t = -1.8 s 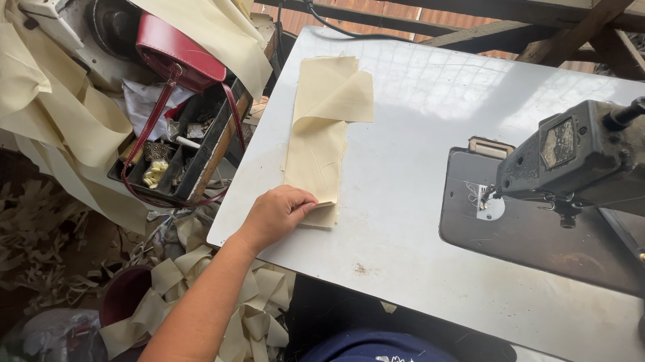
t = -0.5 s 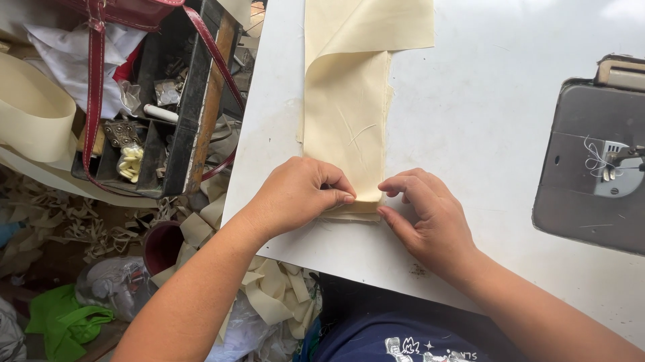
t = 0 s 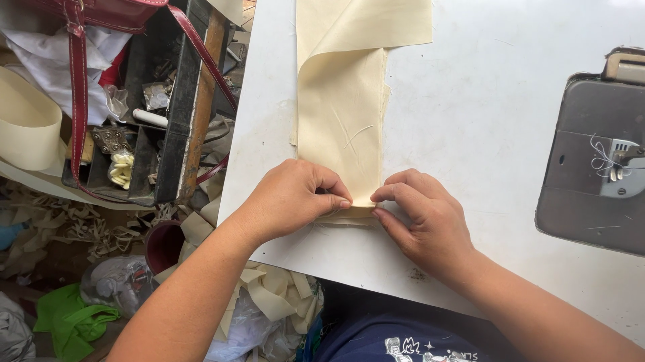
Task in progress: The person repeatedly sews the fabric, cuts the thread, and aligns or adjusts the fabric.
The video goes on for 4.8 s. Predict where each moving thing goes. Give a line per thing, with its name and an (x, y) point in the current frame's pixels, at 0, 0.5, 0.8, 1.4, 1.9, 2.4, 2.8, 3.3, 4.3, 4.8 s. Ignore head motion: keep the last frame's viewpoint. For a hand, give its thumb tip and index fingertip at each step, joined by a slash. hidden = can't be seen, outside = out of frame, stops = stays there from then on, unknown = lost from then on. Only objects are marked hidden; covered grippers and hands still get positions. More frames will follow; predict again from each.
cream fabric strips: (343, 96) (342, 99) (343, 100) (343, 101) (292, 40) outside (474, 179) (430, 183) (417, 179) (450, 186)
left hand: (344, 203)/(347, 204) (347, 208)/(348, 198) (337, 225)/(337, 204) (332, 206)/(330, 204) (140, 67)/(167, 45) unknown
right hand: (378, 207)/(374, 198) (380, 205)/(377, 203) (381, 202)/(377, 201) (383, 201)/(378, 197) (355, 232)/(349, 197) (438, 273)/(436, 242) (636, 358)/(628, 326) (619, 217)/(636, 185) (573, 224)/(569, 182) outside

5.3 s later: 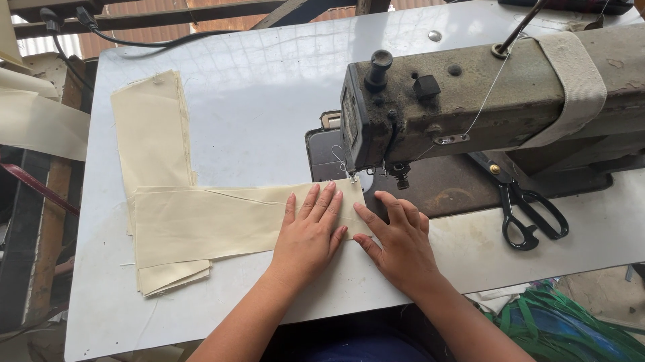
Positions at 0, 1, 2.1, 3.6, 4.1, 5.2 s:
cream fabric strips: (248, 221) (249, 220) (247, 218) (248, 218) (247, 207) (234, 175)
left hand: (346, 228)/(340, 194) (345, 228)/(338, 194) (349, 232)/(349, 194) (348, 232)/(348, 193) (346, 223)/(345, 183) (205, 155)/(192, 120)
right hand: (358, 235)/(356, 208) (358, 240)/(360, 210) (368, 270)/(367, 234) (365, 267)/(366, 233) (363, 255)/(364, 223) (364, 272)/(361, 246)

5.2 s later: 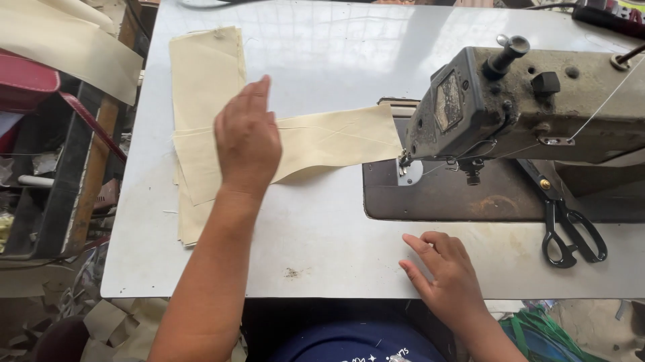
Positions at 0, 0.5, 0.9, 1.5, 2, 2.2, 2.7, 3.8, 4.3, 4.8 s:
cream fabric strips: (294, 144) (294, 144) (298, 148) (314, 136) (275, 136) (209, 125) (281, 160) (341, 166) (344, 162) (348, 174)
left hand: (268, 122)/(264, 84) (178, 196)/(179, 187) (182, 216)/(185, 209) (244, 236)/(238, 224) (125, 152)/(129, 149) outside (339, 164)/(344, 142) (403, 244)/(438, 189) (396, 214)/(403, 200) (406, 218)/(417, 223)
right hand: (404, 264)/(405, 238) (221, 206)/(216, 199) (209, 193)/(213, 194) (355, 121)/(350, 121) (353, 122)/(347, 122) (346, 122)/(344, 121) (360, 208)/(362, 217) (410, 255)/(394, 248) (415, 221)/(421, 214) (428, 228)/(423, 231)

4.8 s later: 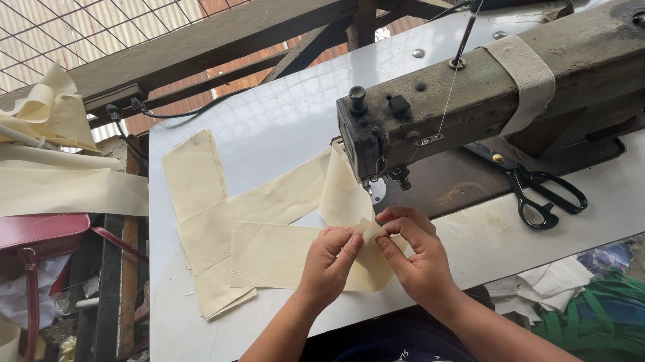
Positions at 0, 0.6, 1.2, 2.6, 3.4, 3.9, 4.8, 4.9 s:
cream fabric strips: (302, 216) (305, 217) (298, 215) (295, 219) (316, 219) (294, 223) stops
left hand: (360, 236)/(376, 236) (363, 240)/(362, 216) (340, 225)/(325, 198) (373, 228)/(354, 186) (328, 219)/(339, 187) (374, 243)/(367, 206) (374, 251)/(370, 212) (374, 252)/(371, 212)
right hand: (381, 238)/(380, 242) (372, 242)/(379, 234) (375, 235)/(377, 245) (377, 223)/(375, 220) (381, 213)/(384, 212) (390, 266)/(387, 243) (380, 239)/(380, 210) (376, 230)/(375, 202)

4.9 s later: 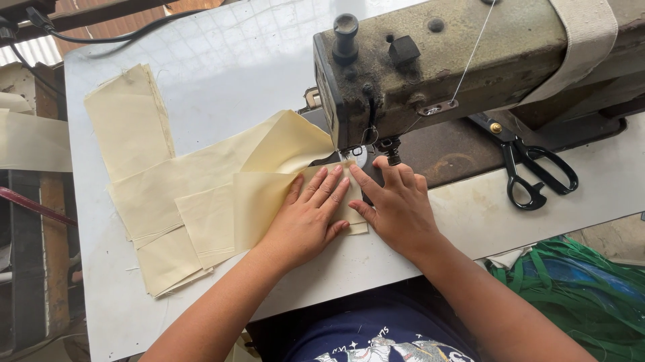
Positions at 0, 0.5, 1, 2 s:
right hand: (351, 204)/(353, 172) (350, 201)/(352, 167) (355, 208)/(355, 173) (356, 239)/(358, 197)

